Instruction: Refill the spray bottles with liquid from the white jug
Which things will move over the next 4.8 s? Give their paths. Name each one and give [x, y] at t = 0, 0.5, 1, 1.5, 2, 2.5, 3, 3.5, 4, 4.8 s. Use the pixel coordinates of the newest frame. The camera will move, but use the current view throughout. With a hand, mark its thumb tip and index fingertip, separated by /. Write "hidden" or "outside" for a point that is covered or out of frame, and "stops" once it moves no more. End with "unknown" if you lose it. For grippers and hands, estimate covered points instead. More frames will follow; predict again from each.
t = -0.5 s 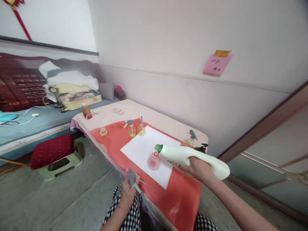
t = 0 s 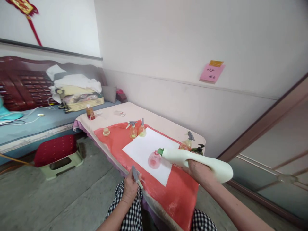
white jug with green spout: [187, 154] [195, 162] [194, 159] stops

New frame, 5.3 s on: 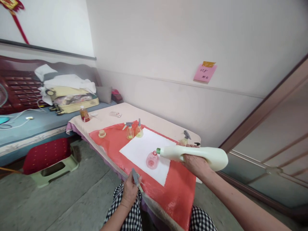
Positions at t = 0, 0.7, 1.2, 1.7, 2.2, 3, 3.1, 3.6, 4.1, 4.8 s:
pink translucent spray bottle: [153, 160] [153, 160] [153, 160] [153, 160] [153, 160] [153, 160] [152, 161] [160, 176] [171, 208] [173, 216]
grey and pale green spray head of pink bottle: [136, 178] [136, 178] [136, 179] [137, 177] [137, 178] [139, 176] [138, 176] [137, 176] [131, 180] [153, 197]
white jug with green spout: [191, 155] [191, 156] [191, 155] [192, 155] [184, 152] [167, 144] stops
left hand: [140, 177]/[138, 178] [141, 177]/[139, 178] [141, 177]/[139, 178] [142, 176]/[140, 177] [142, 176]/[141, 174] [143, 175]/[141, 172] [143, 175]/[141, 172] [143, 175]/[140, 174] [143, 175]/[142, 173] [167, 200]/[165, 193]
right hand: [186, 156]/[178, 144] [186, 156]/[178, 143] [186, 155]/[177, 144] [185, 155]/[178, 144] [177, 153]/[183, 150] [153, 167]/[163, 157] [150, 166]/[159, 155] [160, 183]/[165, 169] [176, 224]/[176, 198] outside/[177, 202]

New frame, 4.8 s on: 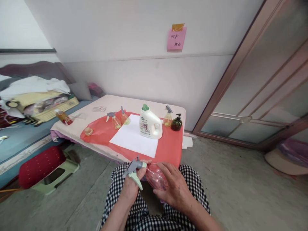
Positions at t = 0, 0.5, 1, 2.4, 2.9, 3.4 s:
pink translucent spray bottle: [157, 177] [158, 196] [150, 179] [150, 181] [152, 174] [154, 169]
grey and pale green spray head of pink bottle: [134, 169] [131, 169] [122, 160] [118, 160] [122, 160] [127, 159]
left hand: [145, 167]/[146, 162] [141, 170]/[145, 166] [131, 157]/[137, 157] [130, 158]/[136, 158] unknown
right hand: [158, 189]/[156, 166] [160, 198]/[148, 170] [153, 197]/[157, 166] unknown

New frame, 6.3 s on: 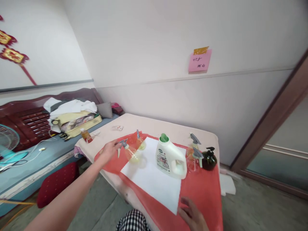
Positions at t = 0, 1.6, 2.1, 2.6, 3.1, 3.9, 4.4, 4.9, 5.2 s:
white jug with green spout: [170, 159] [170, 159] [170, 159] [170, 159] [170, 159] [167, 154] [170, 157] [173, 162] [176, 166]
yellow translucent spray bottle: [133, 155] outside outside outside [149, 173] stops
grey and pale green spray head of yellow bottle: [122, 144] outside outside [96, 188] [112, 153] [111, 154] [109, 155] stops
left hand: [121, 143]/[119, 147] outside outside [102, 181]/[107, 181] [117, 153]/[120, 153] [117, 154]/[119, 154] [115, 155]/[117, 154] stops

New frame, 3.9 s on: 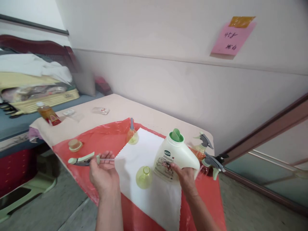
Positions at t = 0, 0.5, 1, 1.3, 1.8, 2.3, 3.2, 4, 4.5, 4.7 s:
white jug with green spout: [175, 159] [185, 169] [199, 184] [212, 198] [211, 195] [210, 193] [211, 192] [208, 192] stops
grey and pale green spray head of yellow bottle: [85, 160] [81, 162] [78, 163] stops
left hand: [96, 156]/[101, 155] [92, 157]/[97, 156] [89, 158]/[95, 157] stops

